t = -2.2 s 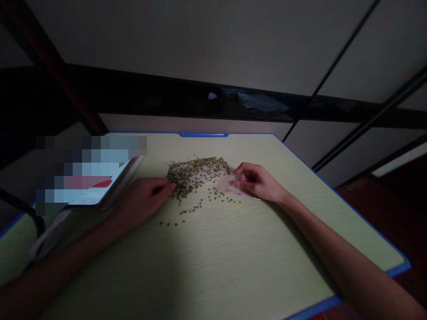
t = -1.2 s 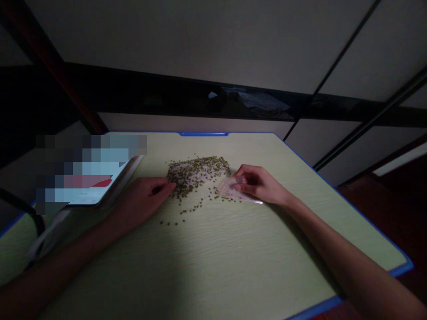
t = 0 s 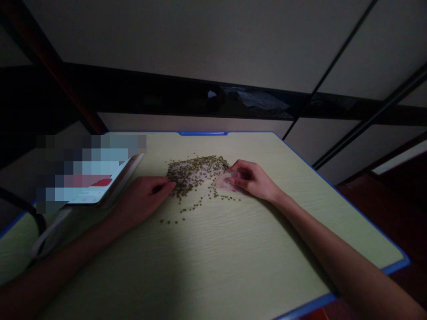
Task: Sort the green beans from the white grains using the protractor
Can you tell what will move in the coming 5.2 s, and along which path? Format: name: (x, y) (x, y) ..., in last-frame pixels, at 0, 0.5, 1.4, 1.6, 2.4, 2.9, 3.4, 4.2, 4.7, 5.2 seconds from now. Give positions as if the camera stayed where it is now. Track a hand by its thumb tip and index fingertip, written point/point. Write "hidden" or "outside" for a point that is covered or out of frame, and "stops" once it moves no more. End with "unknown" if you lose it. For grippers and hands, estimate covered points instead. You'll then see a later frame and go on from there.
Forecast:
clear pink plastic protractor: (231, 183) (232, 185) (235, 187) (235, 188) (233, 186) (230, 185) (229, 188) (224, 190) (220, 196) (210, 218)
small batch of green beans: (220, 196) (220, 196) (220, 196) (220, 196) (220, 196) (220, 196) (220, 196) (220, 201) (217, 209) (212, 232)
right hand: (228, 181)/(230, 176) (231, 183)/(232, 179) (233, 186)/(235, 182) (233, 187)/(235, 183) (233, 184)/(234, 180) (229, 185)/(230, 181) (228, 188)/(229, 184) (222, 189)/(222, 184) (220, 196)/(219, 192) (209, 217)/(209, 211)

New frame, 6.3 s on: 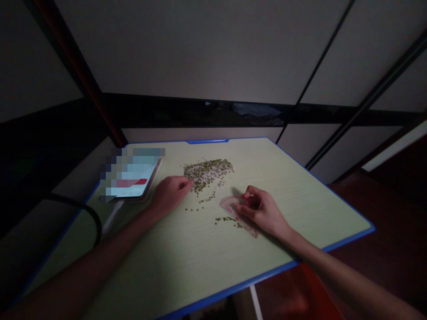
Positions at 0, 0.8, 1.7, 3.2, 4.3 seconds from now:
clear pink plastic protractor: (239, 214) (224, 208) (219, 199) (197, 198) (184, 232)
right hand: (237, 207)/(245, 205) (224, 208)/(224, 202) (219, 198)/(222, 194) (201, 198)/(197, 193) (185, 231)/(180, 224)

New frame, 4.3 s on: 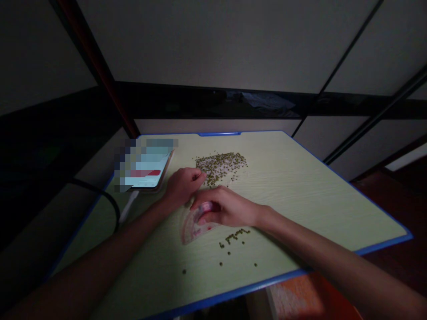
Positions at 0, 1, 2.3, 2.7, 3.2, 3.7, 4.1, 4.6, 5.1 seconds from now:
clear pink plastic protractor: (199, 224) (209, 262) (244, 240) (226, 231) (224, 249) (227, 265) (227, 272) (228, 271) (227, 277)
small batch of green beans: (234, 237) (229, 245) (232, 245) (227, 251) (228, 268) (233, 287) (232, 294) (237, 291) hidden
right hand: (199, 223)/(194, 216) (211, 261)/(197, 264) (241, 232)/(252, 230) (231, 232)/(228, 225) (226, 247)/(221, 238) (229, 265)/(223, 257) (228, 271)/(222, 259) (227, 269)/(219, 257) (229, 282)/(223, 265)

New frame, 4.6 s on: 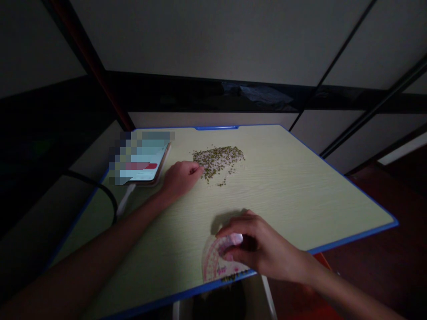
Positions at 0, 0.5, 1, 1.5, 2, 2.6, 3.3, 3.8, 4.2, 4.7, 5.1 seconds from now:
clear pink plastic protractor: (224, 259) (224, 264) (246, 213) (255, 148) (255, 147) (253, 149) (253, 150) (253, 152) stops
right hand: (224, 257)/(216, 246) (225, 269)/(219, 254) (248, 212)/(241, 200) (259, 146)/(258, 144) (258, 146)/(256, 145) (255, 147)/(251, 146) (257, 149)/(253, 147) (256, 151)/(252, 149) (255, 153)/(250, 151) stops

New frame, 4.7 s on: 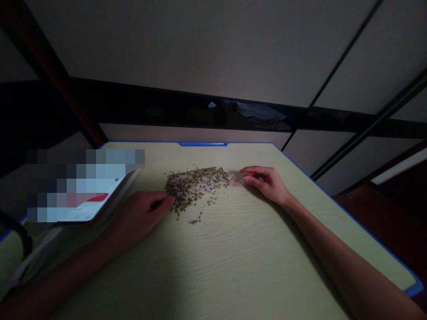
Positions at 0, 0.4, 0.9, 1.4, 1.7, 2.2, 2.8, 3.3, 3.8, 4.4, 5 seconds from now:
clear pink plastic protractor: (240, 179) (238, 180) (235, 180) (235, 178) (234, 178) (233, 181) (231, 183) (231, 183) (232, 186) (234, 191) (233, 185)
right hand: (243, 178)/(238, 175) (240, 180)/(236, 176) (238, 180)/(234, 176) (238, 178)/(234, 174) (237, 179)/(233, 175) (236, 180)/(231, 176) (235, 183)/(230, 179) (235, 183)/(229, 178) (236, 185)/(230, 181) (239, 190)/(233, 187) (237, 186)/(231, 180)

